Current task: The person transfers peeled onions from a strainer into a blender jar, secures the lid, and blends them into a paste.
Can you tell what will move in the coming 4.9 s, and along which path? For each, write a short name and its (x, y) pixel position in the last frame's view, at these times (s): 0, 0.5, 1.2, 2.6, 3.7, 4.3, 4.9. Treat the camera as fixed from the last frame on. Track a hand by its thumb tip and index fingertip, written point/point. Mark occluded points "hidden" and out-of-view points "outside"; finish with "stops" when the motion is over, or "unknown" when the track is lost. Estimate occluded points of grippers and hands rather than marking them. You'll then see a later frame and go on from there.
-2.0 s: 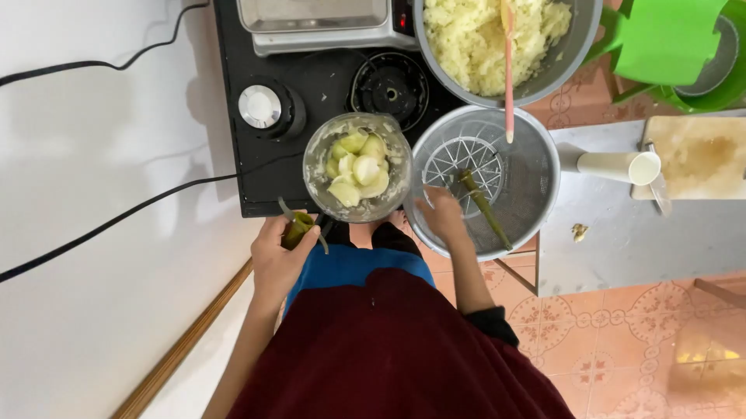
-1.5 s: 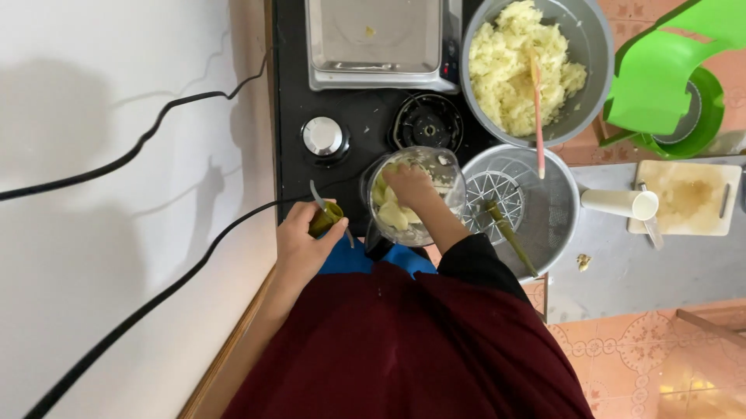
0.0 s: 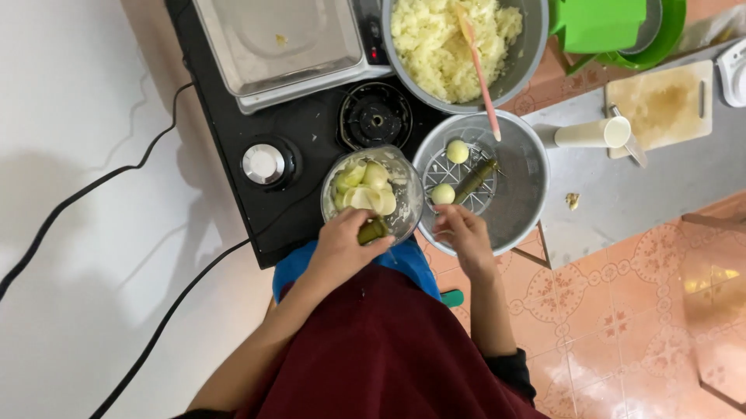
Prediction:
clear blender jar with black handle: (372, 196) (372, 196) (354, 206) (420, 153) (430, 205) (386, 199) (383, 198)
short olive blade attachment: (372, 230) (442, 232) hidden hidden hidden (536, 237) (432, 223)
long olive blade shaft: (473, 182) (473, 182) (470, 187) (477, 208) (470, 192) (523, 214) (410, 214)
pile of peeled onion pieces: (365, 189) (365, 189) (363, 198) (463, 166) stops
left hand: (391, 236)/(376, 215) (453, 240)/(445, 217) (358, 264)/(355, 265) (461, 207)/(464, 198) (395, 244)/(391, 242) (372, 239)/(361, 240) (307, 244)/(285, 225)
right hand: (448, 209)/(434, 208) (463, 224)/(449, 207) (466, 194)/(470, 189) (462, 216)/(466, 223) (459, 196)/(458, 200) (506, 230)/(519, 235) (418, 225)/(430, 221)

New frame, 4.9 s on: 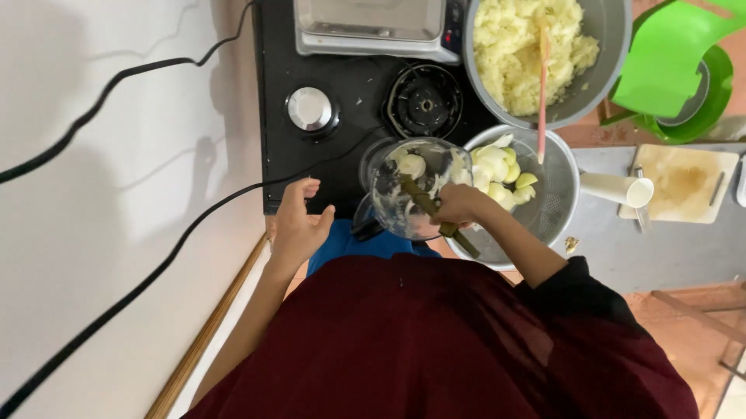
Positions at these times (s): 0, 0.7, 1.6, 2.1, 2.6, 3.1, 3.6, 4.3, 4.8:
gray plastic strainer: (513, 196) (513, 196) (513, 196) (513, 196) (513, 196) (513, 196) (513, 196) (513, 196) (481, 200)
short olive blade attachment: (449, 227) hidden hidden (467, 215) (439, 215) (415, 204) (409, 193) (394, 192) (393, 193)
long olive blade shaft: (434, 212) (399, 181) (403, 182) (399, 186) hidden hidden hidden hidden hidden
left hand: (331, 208)/(317, 183) (304, 208)/(300, 195) (340, 202)/(342, 194) (358, 196)/(362, 190) (431, 219)/(443, 189) (422, 212)/(425, 199) (404, 200)/(413, 190) (400, 198)/(403, 190) (397, 199)/(399, 188)
right hand: (434, 225)/(447, 225) (411, 193)/(422, 170) (424, 185)/(429, 182) (471, 203)/(469, 188) (444, 221)/(463, 188) (494, 256)/(498, 245) (475, 271)/(476, 261) (480, 259)/(482, 251) (467, 265)/(477, 263)

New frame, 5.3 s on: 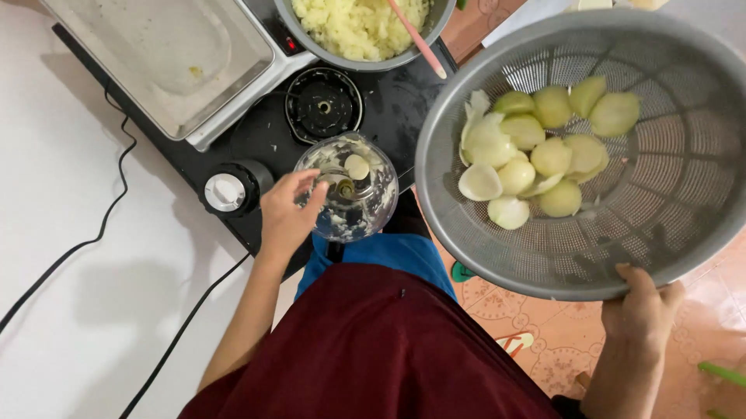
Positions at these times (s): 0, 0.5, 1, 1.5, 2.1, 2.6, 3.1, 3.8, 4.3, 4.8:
gray plastic strainer: (589, 154) (435, 90) (299, 48) (260, 63) (283, 62) (310, 61) (329, 69) (293, 75) (293, 79) (315, 97)
pile of peeled onion pieces: (539, 149) (374, 129) (277, 105) (242, 120) (277, 137) (279, 148) (327, 157) (331, 137) (316, 136) (319, 144)
left hand: (324, 185)/(319, 173) (298, 171)/(279, 137) (252, 191)/(241, 172) (246, 202)/(212, 185) (239, 202)/(218, 186) (257, 207)/(242, 194) (242, 214)/(202, 188) (228, 206)/(230, 205) (230, 211)/(235, 210) (235, 234)/(199, 214)
right hand: (624, 263)/(640, 264) (540, 146)/(543, 145) (350, 137)/(357, 89) (275, 213)/(263, 159) (352, 218)/(348, 189) (280, 183)/(265, 121) (324, 216)/(305, 172) (365, 225)/(342, 219) (354, 187)/(354, 183) (351, 191)/(352, 174)

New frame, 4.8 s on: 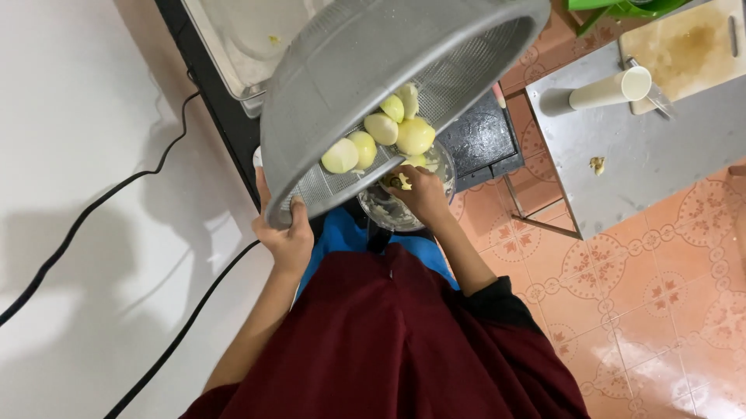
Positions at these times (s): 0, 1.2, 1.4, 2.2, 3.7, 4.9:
gray plastic strainer: (396, 91) (326, 71) (330, 74) (355, 70) (235, 102) (266, 99)
pile of peeled onion pieces: (387, 135) (406, 178) (397, 189) stops
left hand: (293, 199)/(270, 170) (271, 195)/(271, 197) (276, 195)/(274, 192) (289, 194)/(287, 192) (242, 211)/(225, 206) (257, 232)/(245, 224)
right hand: (391, 190)/(397, 173) (427, 224)/(416, 174) (424, 164)/(426, 149) (403, 187)/(402, 187) (385, 171)/(395, 159) (425, 189)/(422, 184)

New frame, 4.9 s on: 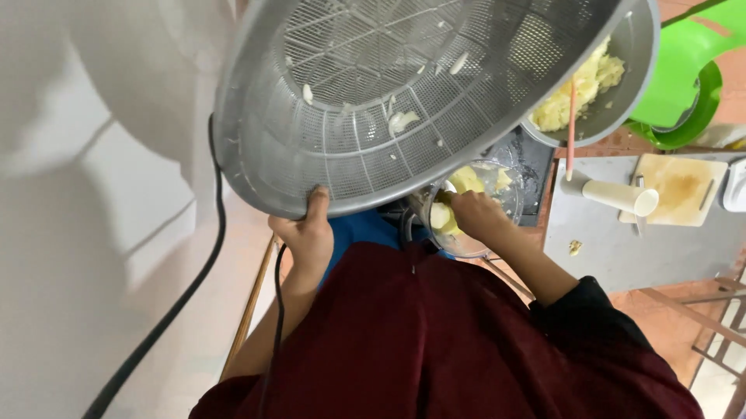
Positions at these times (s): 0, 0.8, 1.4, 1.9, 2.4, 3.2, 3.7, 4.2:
gray plastic strainer: (408, 70) (371, 71) (591, 137) (665, 213) (598, 161) (565, 107) (637, 186) (637, 259)
left hand: (323, 194)/(316, 181) (323, 192)/(314, 181) (417, 203)/(417, 185) (487, 227)/(486, 236) (448, 206)/(453, 205) (447, 174)/(449, 173) (492, 208)/(475, 221) (562, 236)/(589, 197)
right hand: (459, 213)/(457, 207) (451, 202)/(452, 201) (560, 243)/(568, 226) (544, 233)/(569, 222) (534, 219)/(530, 209) (506, 233)/(512, 229) (648, 193)/(662, 176) (532, 270)/(537, 267)

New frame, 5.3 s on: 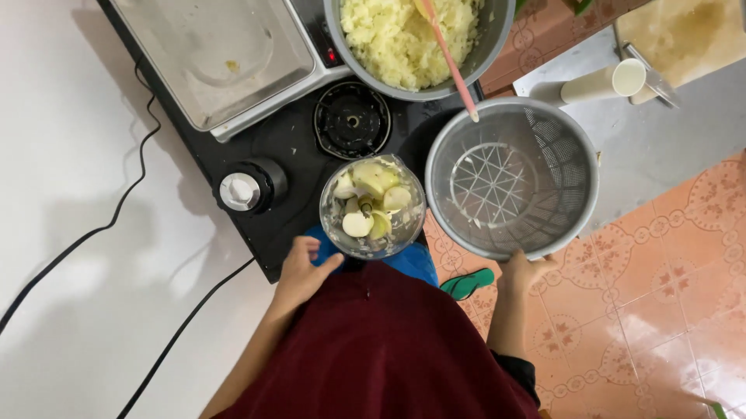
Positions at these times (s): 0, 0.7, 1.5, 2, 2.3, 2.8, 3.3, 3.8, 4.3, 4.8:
clear blender jar with black handle: (372, 207) (369, 209) (345, 211) (337, 209) stops
gray plastic strainer: (512, 178) (478, 158) stops
spatula with pink handle: (449, 56) (449, 56) (444, 39) (462, 68) (380, 190) (263, 214) (270, 220) (296, 208) (303, 204) (293, 206)
left hand: (342, 257)/(316, 245) (358, 268)/(343, 270) (323, 247)/(310, 233) (320, 254)/(316, 232) (319, 254)/(317, 239) (312, 241)/(311, 227) (325, 242)/(322, 224) (323, 244)/(320, 226) (324, 247)/(320, 230) (323, 246)/(316, 237)
right hand: (516, 249)/(547, 251) (475, 236)/(482, 243) (458, 90)/(474, 79) (528, 127)/(543, 140) (488, 192)/(486, 174) (323, 188)/(333, 197) (320, 213)/(341, 224) (344, 205)/(356, 212) (355, 214)/(364, 223) (342, 223)/(348, 217)

